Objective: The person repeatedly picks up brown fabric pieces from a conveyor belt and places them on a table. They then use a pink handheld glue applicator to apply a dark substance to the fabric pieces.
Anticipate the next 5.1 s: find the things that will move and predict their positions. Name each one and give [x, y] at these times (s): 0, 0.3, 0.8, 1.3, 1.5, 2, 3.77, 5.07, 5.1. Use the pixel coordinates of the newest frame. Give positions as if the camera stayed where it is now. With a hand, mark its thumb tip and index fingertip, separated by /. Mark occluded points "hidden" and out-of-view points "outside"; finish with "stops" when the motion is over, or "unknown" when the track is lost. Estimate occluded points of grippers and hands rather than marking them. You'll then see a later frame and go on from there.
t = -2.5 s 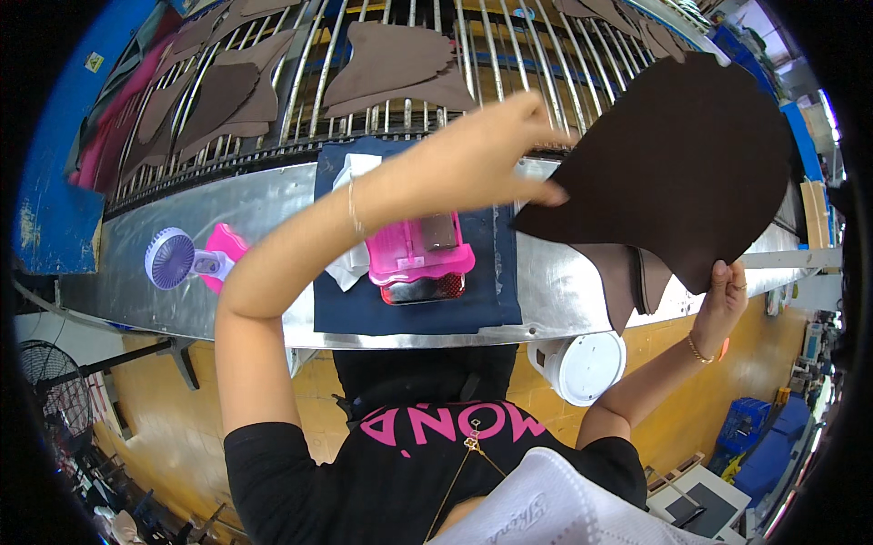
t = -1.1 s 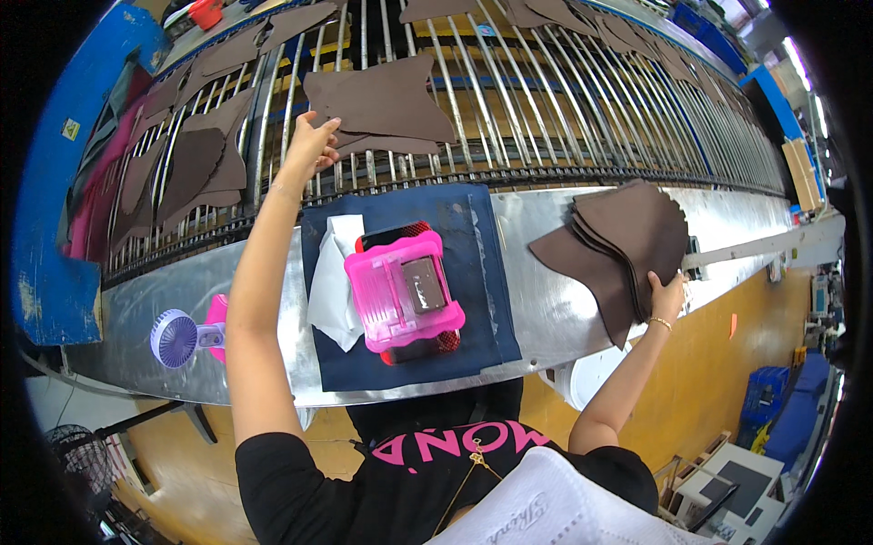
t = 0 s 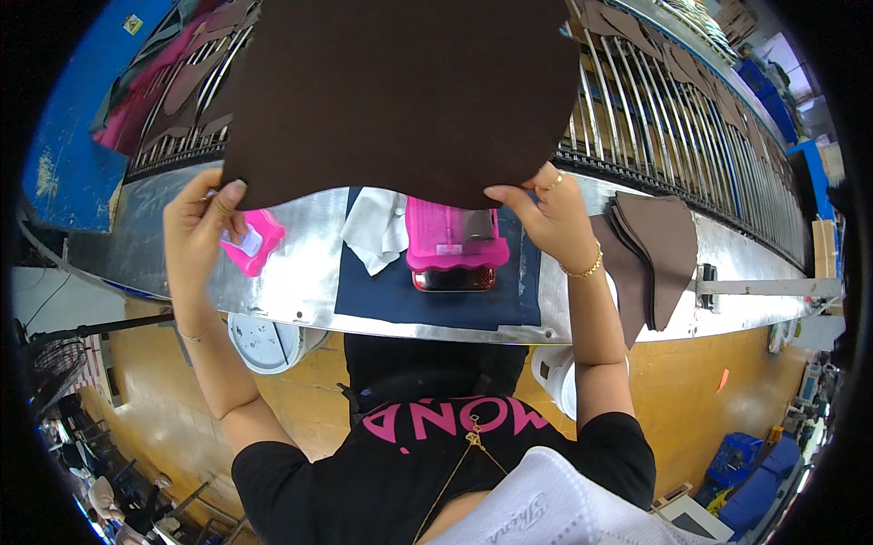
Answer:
brown scalloped fabric piece: [402, 95] [529, 169] [665, 240] [597, 48] [524, 17] [446, 22] [408, 40] stops
brown scalloped fabric piece: [662, 245] [662, 245] [662, 245] [662, 245] [662, 245] [662, 245] [684, 194] [614, 209] [622, 212]
left hand: [241, 185]/[246, 178] [362, 192]/[362, 190] [544, 184]/[540, 178] outside outside outside [398, 174]/[389, 136] [453, 206]/[455, 194] [465, 208]/[465, 197]
right hand: [494, 192]/[497, 168] [565, 228]/[565, 225] [675, 280]/[677, 284] [641, 114]/[644, 112] [575, 63]/[582, 69] [455, 48]/[455, 48] [711, 257]/[719, 245] [613, 256]/[613, 258] [625, 259]/[624, 260]

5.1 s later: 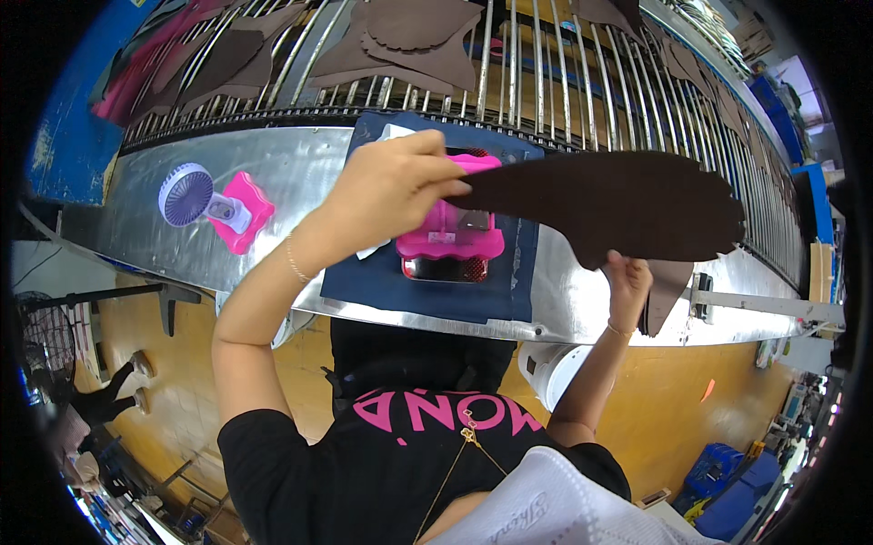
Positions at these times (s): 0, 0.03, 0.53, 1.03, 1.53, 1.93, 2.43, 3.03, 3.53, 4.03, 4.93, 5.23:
brown scalloped fabric piece: [621, 204] [628, 209] [633, 89] [556, 77] [543, 72] stops
brown scalloped fabric piece: [668, 286] [668, 286] [668, 286] [668, 286] [661, 240] [666, 243] [666, 242] [675, 243] [610, 94] [386, 78] [693, 166] [641, 75]
left hand: [452, 187]/[454, 174] [463, 190]/[465, 178] [447, 87]/[449, 54] [331, 129]/[328, 100] [357, 128]/[361, 107] [348, 137]/[355, 116] [355, 147]/[362, 125] [362, 149]/[369, 128] [367, 100]/[382, 89] [221, 162]/[228, 157] [538, 140]/[518, 130] [445, 48]/[462, 51]
right hand: [612, 253]/[611, 255] [623, 258]/[622, 258] [679, 163]/[679, 151] [615, 95]/[622, 93] [657, 292]/[670, 307] [661, 296]/[674, 308] [666, 301]/[680, 299] [684, 292]/[693, 293] [687, 182]/[673, 174] [483, 172]/[485, 149] [709, 267]/[710, 250] [697, 207]/[684, 175]

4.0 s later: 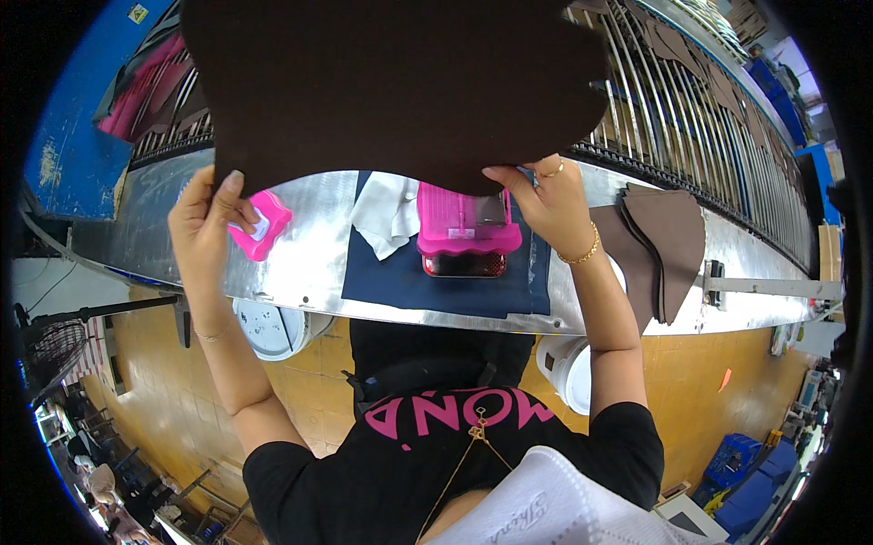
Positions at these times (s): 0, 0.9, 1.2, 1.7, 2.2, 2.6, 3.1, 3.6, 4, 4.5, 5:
brown scalloped fabric piece: [396, 89] [694, 135] [692, 35] [668, 52] [642, 73] [645, 69] [648, 75] [642, 70] [656, 77] [645, 74] [632, 68]
left hand: [238, 176]/[245, 170] [545, 140]/[524, 131] [450, 57]/[467, 59] [426, 57]/[445, 59] [479, 122]/[514, 37] [501, 179]/[574, 111] [482, 164]/[555, 96] [444, 156]/[502, 73] [353, 152]/[361, 101] [371, 178]/[379, 148] [365, 179]/[370, 168]
right hand: [494, 174]/[494, 152] [718, 252]/[718, 235] [701, 193]/[686, 164] [703, 186]/[691, 156] [702, 177]/[698, 148] [701, 179]/[699, 147] [704, 188]/[703, 153] [704, 192]/[705, 157] [707, 203]/[709, 177] [698, 203]/[700, 177] [686, 176]/[685, 153]

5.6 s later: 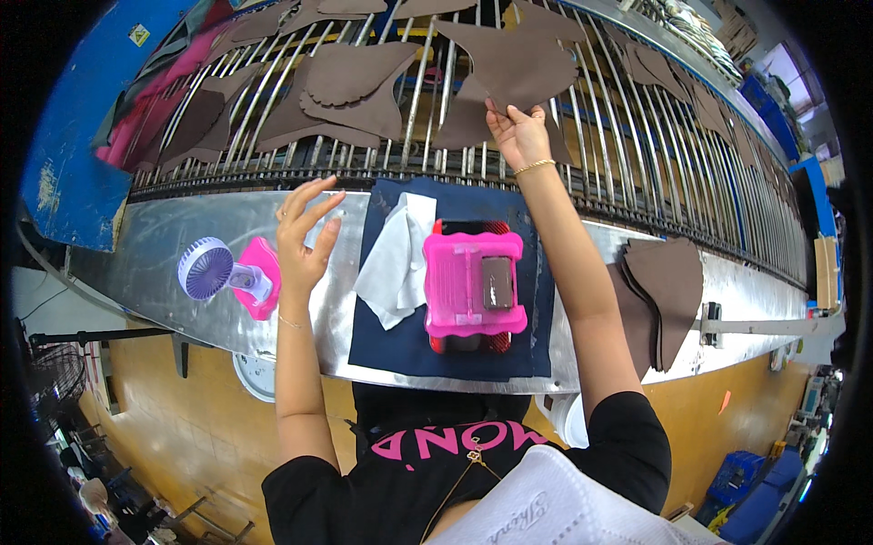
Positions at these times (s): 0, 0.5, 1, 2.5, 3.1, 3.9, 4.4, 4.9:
brown scalloped fabric piece: [518, 61] [488, 82] [501, 97] stops
brown scalloped fabric piece: [670, 286] [670, 286] [670, 286] [572, 237] [484, 203] [701, 281] [648, 190] [480, 61]
left hand: [342, 220]/[345, 197] [344, 212]/[346, 194] [331, 204]/[321, 204] [320, 200]/[331, 178] [308, 243]/[306, 238] [674, 292]/[705, 208] [585, 148]/[568, 149] [441, 86]/[440, 84]
right hand: [512, 107]/[526, 98] [476, 115]/[469, 111] [655, 254]/[654, 248] [634, 267]/[630, 226] [544, 267]/[543, 253] [765, 351]/[765, 338] [767, 225]/[765, 207] [697, 310]/[698, 306]

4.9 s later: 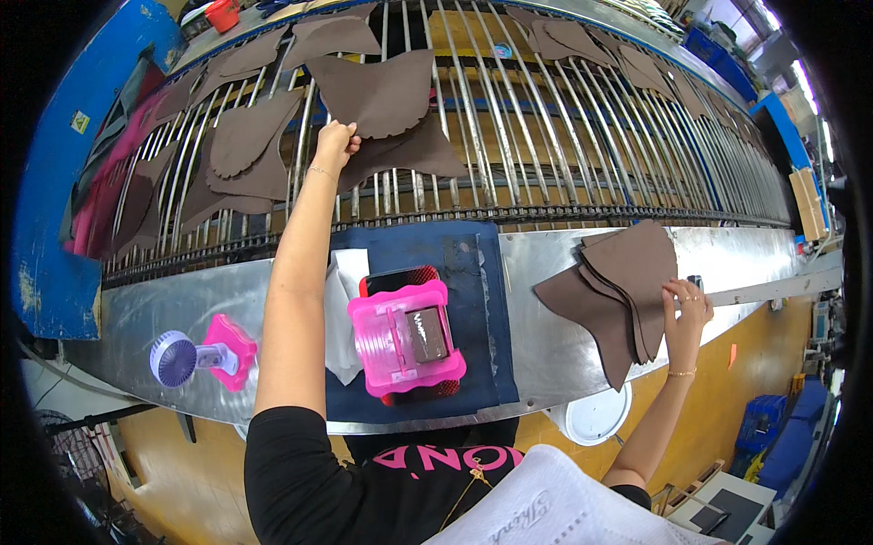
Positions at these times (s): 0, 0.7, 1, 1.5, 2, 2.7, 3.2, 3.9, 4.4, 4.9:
brown scalloped fabric piece: [374, 93] [353, 141] [353, 141] [353, 141] [353, 141] [353, 141] [353, 141] hidden hidden hidden
brown scalloped fabric piece: [637, 270] [633, 261] [639, 261] [564, 217] [280, 250] [584, 309] [612, 243] [367, 116] [351, 138] [351, 138]
brown scalloped fabric piece: hidden hidden hidden hidden [632, 360] [632, 360] [632, 360] [636, 273] stops
left hand: [354, 122]/[353, 120] [345, 160]/[336, 143] [302, 187]/[302, 170] [365, 263]/[351, 197] [167, 345]/[163, 333] [423, 316]/[419, 301] [552, 175]/[531, 165] [342, 134]/[326, 132] [325, 157]/[299, 139] [339, 181]/[319, 147]
right hand: [667, 292]/[668, 287] [646, 301]/[672, 304] [654, 306]/[675, 307] [653, 305]/[648, 278] [409, 316]/[409, 291] [616, 319]/[619, 309] [725, 285]/[729, 266] [651, 322]/[664, 329] [648, 317]/[665, 325] [653, 315]/[671, 311]

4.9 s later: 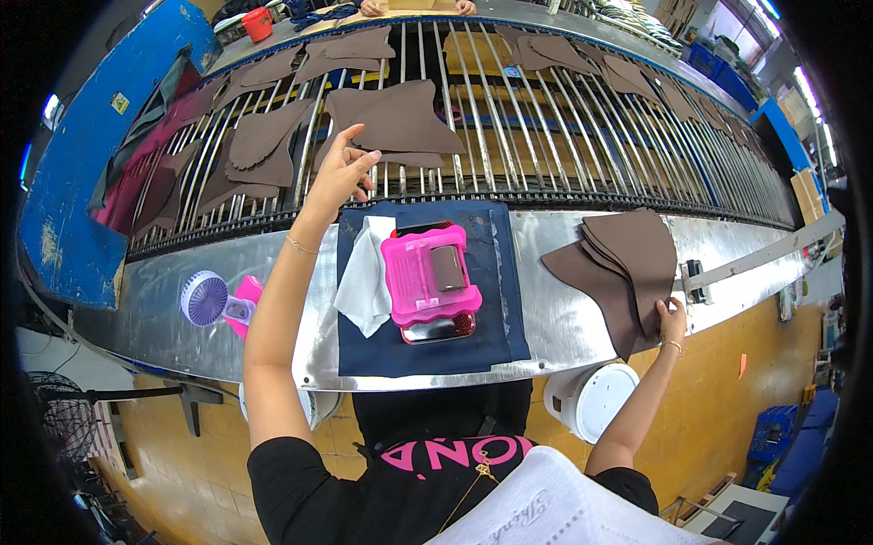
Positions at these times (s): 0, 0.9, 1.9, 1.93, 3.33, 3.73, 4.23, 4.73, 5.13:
brown scalloped fabric piece: [637, 255] [639, 253] [637, 255] [638, 256] [539, 66] [435, 76] [374, 134] [373, 170] [557, 248]
left hand: [379, 154]/[360, 131] [385, 173]/[377, 146] [373, 190]/[376, 177] [372, 191]/[375, 178] [425, 92]/[420, 92] [295, 121]/[315, 131] [228, 201]/[241, 197] [263, 273]/[263, 275] [412, 258]/[408, 250]
right hand: [656, 302]/[674, 299] [651, 298]/[670, 299] [654, 295]/[668, 300] [654, 296]/[668, 302] [572, 37]/[551, 3] [563, 121]/[566, 57] [454, 229]/[462, 220] [468, 252]/[486, 248] [571, 275]/[578, 285]

